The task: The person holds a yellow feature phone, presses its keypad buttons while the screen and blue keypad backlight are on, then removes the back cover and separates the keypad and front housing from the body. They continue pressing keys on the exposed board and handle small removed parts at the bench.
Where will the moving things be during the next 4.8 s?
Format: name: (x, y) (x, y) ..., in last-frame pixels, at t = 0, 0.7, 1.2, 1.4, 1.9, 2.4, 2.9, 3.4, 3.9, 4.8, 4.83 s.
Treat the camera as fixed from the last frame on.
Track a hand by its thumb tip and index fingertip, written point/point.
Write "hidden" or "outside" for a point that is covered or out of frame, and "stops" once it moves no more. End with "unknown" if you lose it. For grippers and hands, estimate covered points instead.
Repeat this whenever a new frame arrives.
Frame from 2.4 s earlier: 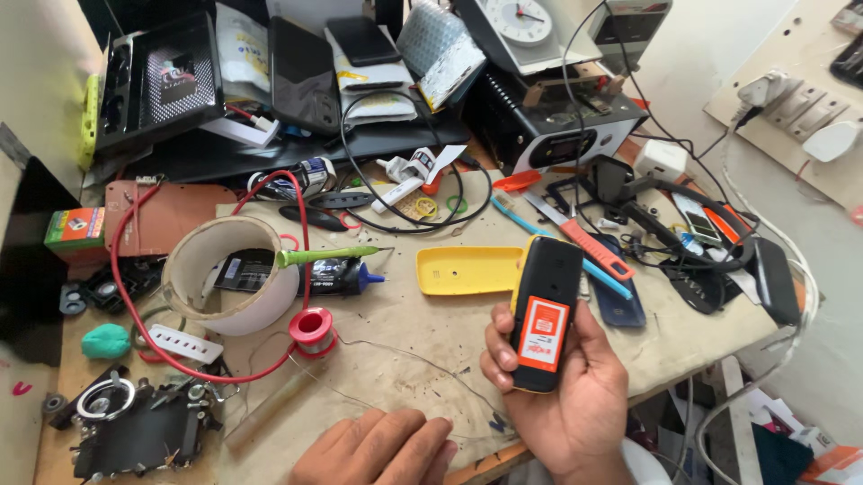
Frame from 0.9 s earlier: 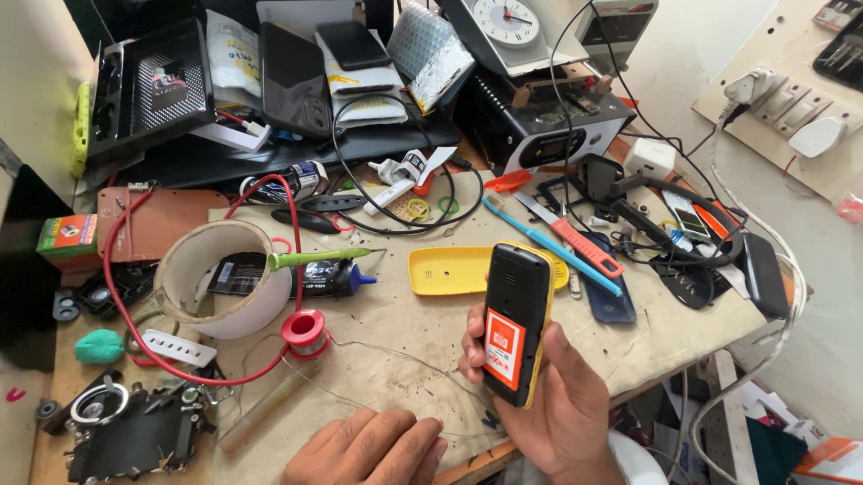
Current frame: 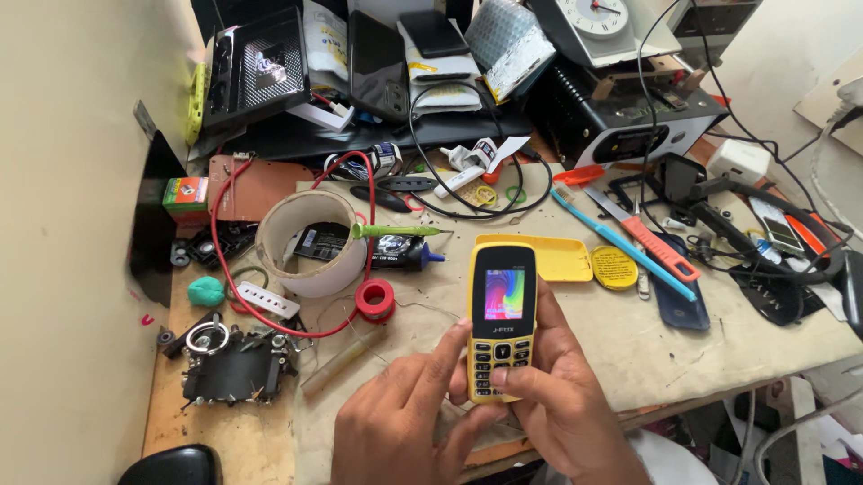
right hand: (501, 381)/(506, 280) (492, 376)/(509, 270) (492, 378)/(507, 272) (494, 379)/(509, 273) (500, 379)/(507, 271) (511, 375)/(497, 288) (512, 374)/(503, 282) (531, 368)/(497, 285) (522, 368)/(496, 285) (511, 386)/(506, 284) (510, 386)/(507, 283)

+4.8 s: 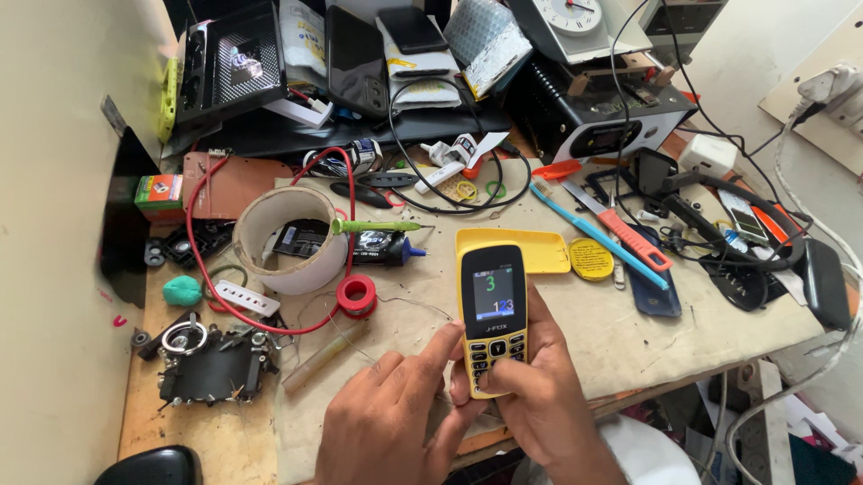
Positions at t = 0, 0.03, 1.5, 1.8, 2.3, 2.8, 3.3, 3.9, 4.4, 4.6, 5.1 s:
left hand: (470, 414)/(444, 325) (469, 414)/(443, 324) (466, 405)/(438, 312) (469, 407)/(436, 314) (462, 417)/(442, 323) (476, 406)/(441, 319) (474, 407)/(440, 318) (467, 399)/(441, 310) (461, 396)/(440, 310) stops
right hand: (489, 380)/(485, 278) (489, 380)/(486, 278) (512, 367)/(478, 286) (502, 379)/(475, 287) (487, 389)/(492, 277) (501, 385)/(486, 279) (500, 380)/(484, 278) (520, 374)/(486, 285) (518, 373)/(483, 289) (522, 375)/(482, 293) (503, 367)/(475, 306)

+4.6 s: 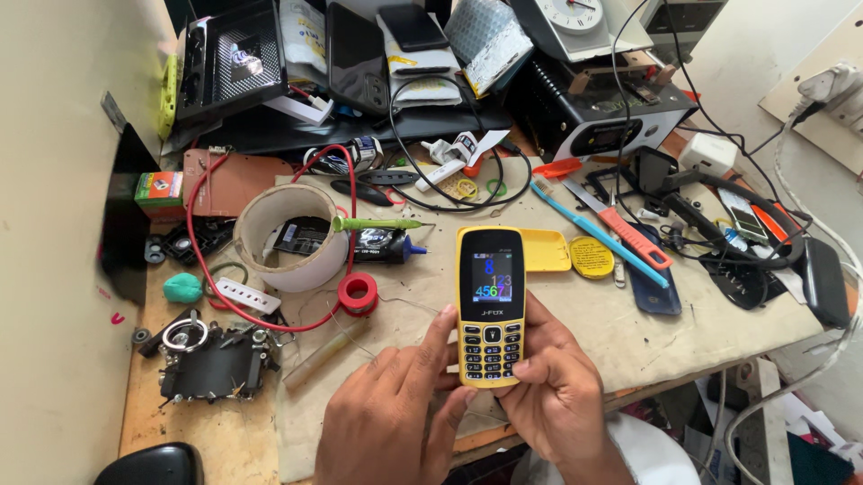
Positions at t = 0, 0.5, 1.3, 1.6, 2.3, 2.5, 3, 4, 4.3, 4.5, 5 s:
yellow feature phone: (489, 307) (488, 304) (490, 304) (492, 307) (489, 305) (487, 305) (482, 316) (440, 352) stops
left hand: (465, 392)/(439, 306) (462, 392)/(441, 311) (462, 387)/(443, 312) (463, 388)/(445, 311) (460, 389)/(448, 315) (459, 389)/(445, 317) (458, 378)/(413, 292) (426, 373)/(384, 309) stops
right hand: (526, 370)/(485, 289) (507, 362)/(477, 302) (509, 365)/(484, 285) (503, 359)/(487, 288) (506, 356)/(481, 291) (507, 360)/(481, 291) (507, 371)/(479, 308) (501, 362)/(480, 344) (496, 364)/(477, 347) stops

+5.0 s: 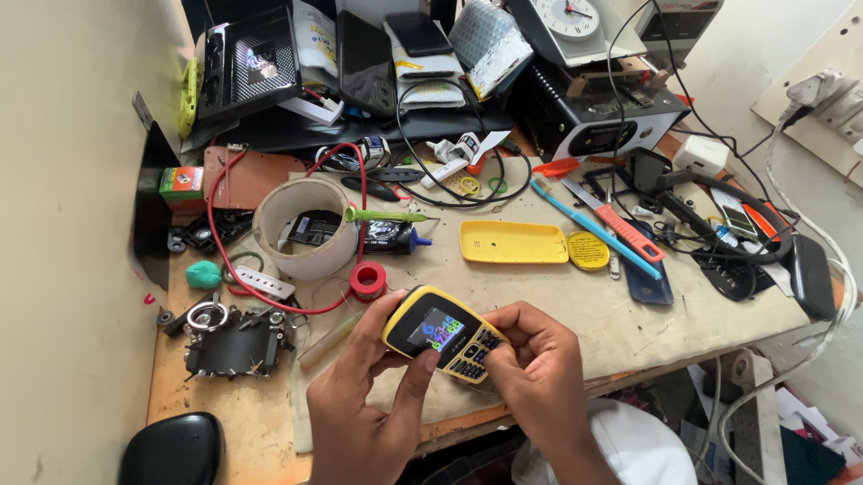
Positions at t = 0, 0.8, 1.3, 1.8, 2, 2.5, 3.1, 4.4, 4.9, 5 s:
yellow feature phone: (446, 334) (442, 351) (392, 319) (374, 318) (385, 319) (413, 338) (459, 347) (486, 360) (440, 354) (430, 353)
yellow phone back cover: (514, 242) (514, 242) (514, 242) (514, 242) (504, 227) (526, 233) (526, 233) (449, 270) (475, 269) (480, 269)
left hand: (432, 353)/(396, 291) (442, 367)/(428, 325) (393, 326)/(372, 298) (389, 341)/(346, 290) (392, 350)/(360, 300) (398, 357)/(395, 329) (431, 384)/(444, 364) (448, 398)/(465, 380) (396, 209)/(380, 163) (375, 200)/(345, 143)
right hand: (490, 345)/(477, 329) (483, 344)/(484, 318) (544, 287)/(542, 252) (514, 277)/(517, 247) (512, 276)/(507, 246) (518, 292)/(522, 278) (506, 345)/(499, 325) (505, 310)/(487, 256) (484, 176)/(477, 148) (482, 171)/(477, 147)

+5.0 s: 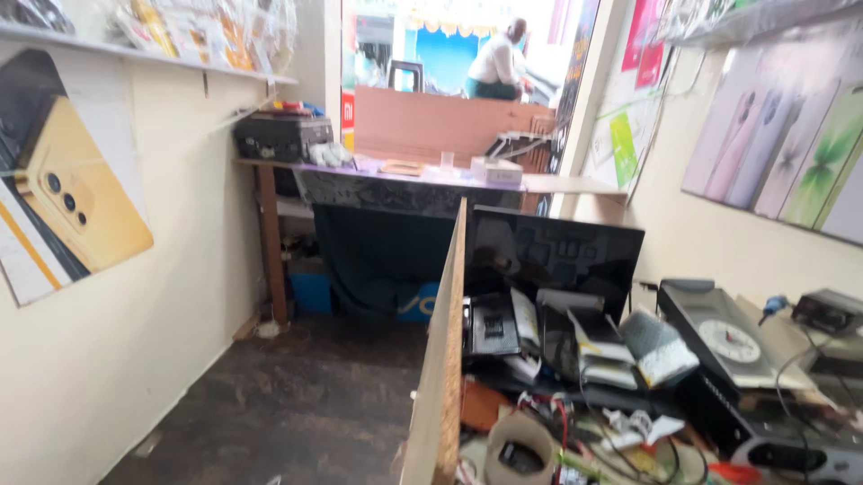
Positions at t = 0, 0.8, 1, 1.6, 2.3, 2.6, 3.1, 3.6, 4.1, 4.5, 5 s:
left hand: (597, 453)/(584, 408) outside outside outside outside outside outside outside outside outside outside
right hand: (659, 454)/(654, 429) outside outside outside outside outside outside outside outside outside outside

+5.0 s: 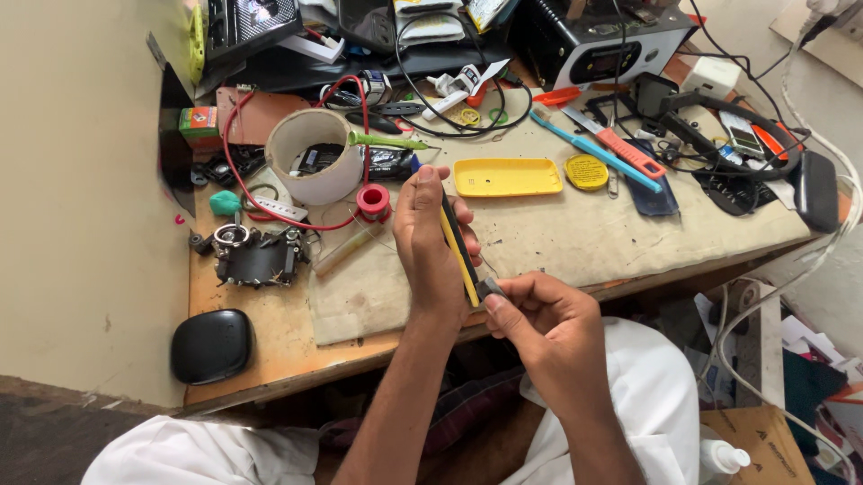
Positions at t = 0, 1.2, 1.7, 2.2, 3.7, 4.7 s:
small grey metal pry blade: (489, 288) (492, 292) (500, 262) (462, 220) (468, 219) (466, 211)
left hand: (422, 175)/(449, 173) (456, 179)/(459, 178) (440, 181)/(444, 161) (409, 189)/(449, 170) (417, 190)/(456, 183) (417, 197)/(452, 177)
right hand: (492, 300)/(488, 293) (494, 304)/(501, 296) (509, 269)/(509, 264) (471, 233)/(466, 226) (471, 232)/(475, 236) (471, 224)/(466, 226)

